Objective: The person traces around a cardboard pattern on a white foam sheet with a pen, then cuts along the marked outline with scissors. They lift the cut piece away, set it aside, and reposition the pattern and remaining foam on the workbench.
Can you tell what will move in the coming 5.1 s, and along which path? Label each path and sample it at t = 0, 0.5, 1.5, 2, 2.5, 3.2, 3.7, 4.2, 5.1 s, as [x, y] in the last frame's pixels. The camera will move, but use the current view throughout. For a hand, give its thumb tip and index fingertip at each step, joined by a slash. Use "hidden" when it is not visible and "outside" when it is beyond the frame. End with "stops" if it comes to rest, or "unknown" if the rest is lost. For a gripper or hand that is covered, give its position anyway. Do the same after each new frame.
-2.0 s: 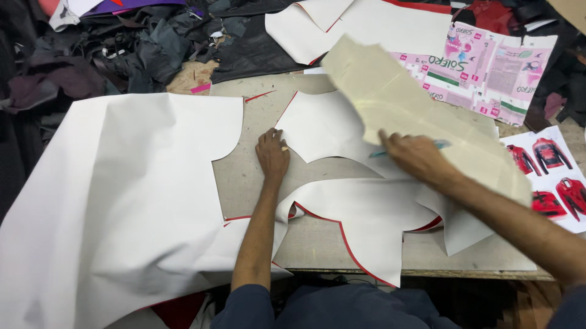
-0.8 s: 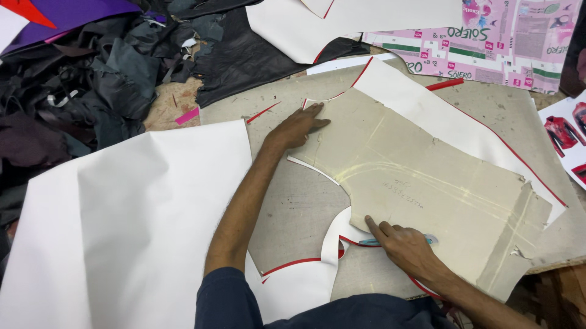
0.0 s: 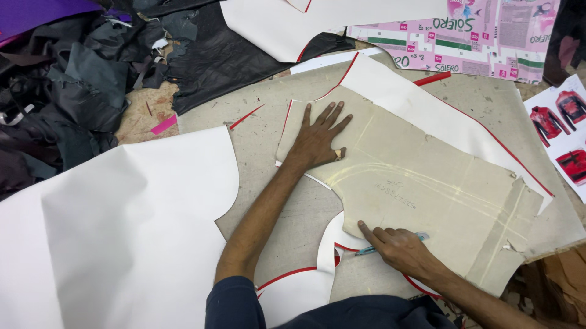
beige cardboard pattern: [412, 183] [413, 188] [421, 183] [415, 175] [414, 164] [421, 167] [424, 180] [413, 180] [475, 150]
teal cutting knife: [391, 244] [393, 241] [380, 242] [321, 170] [294, 161] [340, 182] [368, 200] [400, 220] outside
wide white panel with red underside: [417, 108] [417, 108] [417, 108] [417, 108] [417, 108] [417, 108] [417, 108] [417, 108] [394, 86]
left hand: [347, 153]/[349, 113] [363, 162]/[355, 112] [319, 159]/[344, 118] [294, 154]/[345, 119] [295, 141]/[344, 120] [293, 156]/[346, 120] [288, 155]/[341, 121] [291, 152]/[298, 114] [305, 132]/[293, 115]
right hand: [380, 240]/[364, 223] [383, 239]/[365, 220] [382, 251]/[369, 222] [332, 178]/[320, 165] [301, 166]/[292, 159] [348, 191]/[338, 178] [361, 206]/[350, 194] [400, 236]/[398, 222] outside

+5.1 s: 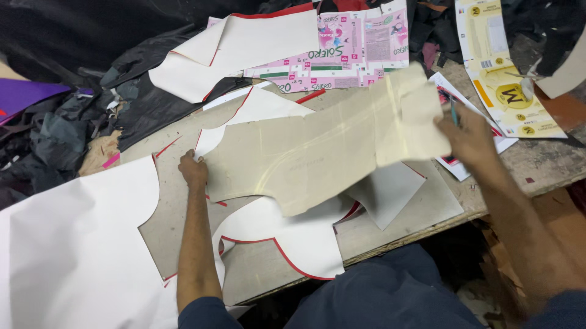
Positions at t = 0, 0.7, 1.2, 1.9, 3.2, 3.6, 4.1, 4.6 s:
beige cardboard pattern: [320, 146] [460, 20] [439, 53] stops
teal cutting knife: [454, 113] [468, 136] [476, 148] [455, 176] [451, 173] [458, 176] [466, 179] [436, 138]
wide white panel with red underside: [266, 108] [307, 148] [346, 140] [348, 154] outside outside outside outside
irregular white offcut with thin tail: [293, 233] [293, 233] [293, 233] [293, 233] [293, 233] [293, 233] [293, 233] [313, 213]
left hand: [202, 152]/[191, 140] [212, 144]/[197, 143] [291, 119]/[291, 104] [325, 109]/[326, 105] outside outside/[585, 89] [342, 145]/[346, 134] [234, 248]/[230, 241]
right hand: [435, 122]/[433, 120] [500, 28]/[508, 21] [466, 150]/[468, 148] [452, 178]/[457, 169] [442, 179]/[449, 172] [437, 180]/[443, 177] [458, 181]/[463, 172] [432, 149]/[442, 138]

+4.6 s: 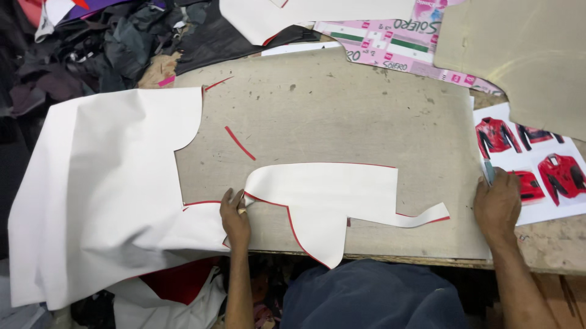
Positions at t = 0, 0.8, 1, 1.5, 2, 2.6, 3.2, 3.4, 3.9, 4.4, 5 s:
teal cutting knife: [489, 172] [477, 185] [477, 185] [477, 185] [471, 169] [338, 199] [262, 199] [279, 222] [404, 207] [510, 228] [476, 230]
irregular white offcut with thin tail: [325, 196] [321, 198] [326, 198] [338, 177] [338, 179] [343, 174] [338, 181] [342, 180] [338, 178] [360, 174] [402, 145]
left hand: [243, 201]/[242, 193] [223, 207]/[224, 187] [227, 202]/[229, 189] [253, 208]/[239, 184] [247, 192]/[242, 190] [246, 196]/[242, 190] [242, 196]/[238, 187] [241, 192]/[237, 184] [279, 169]/[268, 163] [343, 178]/[326, 175] [368, 142]/[393, 123]
right hand: [480, 180]/[497, 173] [374, 203]/[397, 188] [385, 197]/[404, 179] [396, 166]/[412, 151] [472, 175]/[479, 164] [347, 216]/[343, 208] [277, 219]/[276, 211] [290, 235]/[293, 231] [409, 217]/[403, 219] [512, 242]/[510, 238] [485, 238]/[484, 234]

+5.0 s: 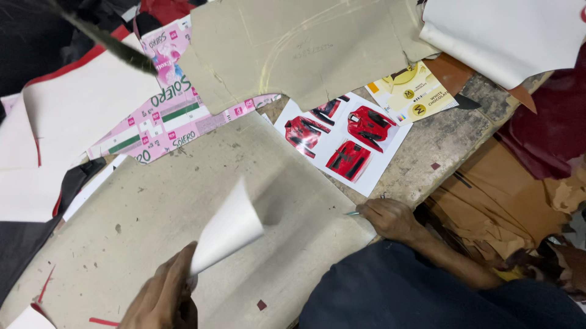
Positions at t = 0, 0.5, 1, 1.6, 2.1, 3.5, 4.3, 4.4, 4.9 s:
teal cutting knife: [353, 213] [354, 211] [365, 188] [380, 154] [363, 151] stops
irregular white offcut with thin tail: [229, 228] [264, 0] outside outside outside outside outside outside hidden
long white panel with red underside: [78, 114] [78, 114] [78, 114] [78, 114] [78, 114] [59, 123] [148, 200] [201, 230] [221, 257]
left hand: [183, 280]/[190, 242] outside [228, 44]/[214, 17] outside [274, 325]/[236, 319] outside outside [80, 302]/[75, 295] outside
right hand: [364, 212]/[361, 209] [367, 207]/[362, 200] [363, 175]/[360, 169] [324, 169]/[319, 141] [285, 270]/[266, 251] [106, 80]/[126, 55] [250, 170]/[245, 147] [298, 214]/[295, 193] [309, 239]/[304, 219]

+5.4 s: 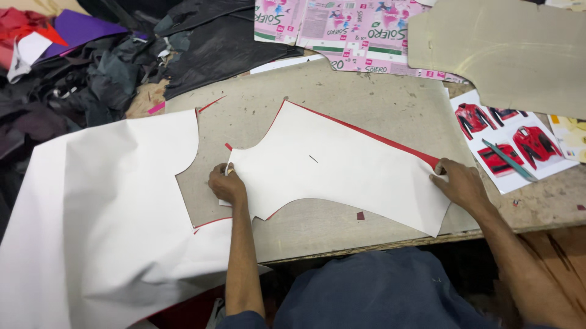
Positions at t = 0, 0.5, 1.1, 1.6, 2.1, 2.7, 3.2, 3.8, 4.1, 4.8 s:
long white panel with red underside: [330, 166] [335, 163] [338, 160] [337, 164] [336, 165] [341, 164] stops
right hand: [430, 178]/[439, 170] [437, 161]/[443, 150] [447, 164]/[452, 153] [454, 171]/[454, 159] [453, 175]/[452, 165] [426, 217]/[433, 197] [439, 233]/[432, 220] [448, 241]/[432, 224] [494, 197]/[490, 182] [501, 156]/[507, 139]

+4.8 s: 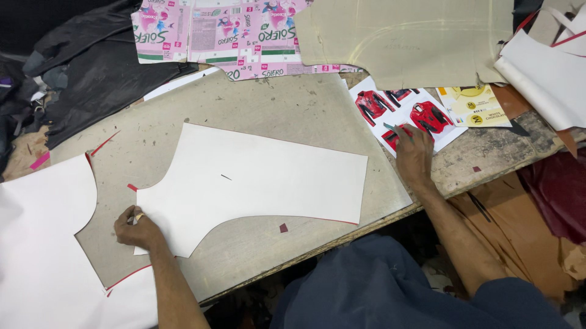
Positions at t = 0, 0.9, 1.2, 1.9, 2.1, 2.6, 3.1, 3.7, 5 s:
beige cardboard pattern: [403, 38] [390, 3] [357, 58] [263, 200] [264, 206] [254, 228] [249, 233] [242, 230] [245, 229]
long white panel with red underside: [247, 181] [243, 176] [243, 179] [197, 140] [204, 142] [245, 158] stops
left hand: [134, 204]/[131, 203] [132, 199]/[127, 198] [131, 202]/[127, 201] [140, 208]/[141, 203] [148, 208]/[140, 202] [153, 203]/[140, 197] [164, 206]/[153, 193] stops
right hand: [397, 140]/[397, 123] [406, 27]/[398, 21] [341, 121]/[346, 110] [274, 239]/[279, 234] [272, 248]/[284, 239] [274, 276]/[284, 281] [261, 286]/[269, 292] [332, 285]/[338, 281] [328, 283]/[333, 278]

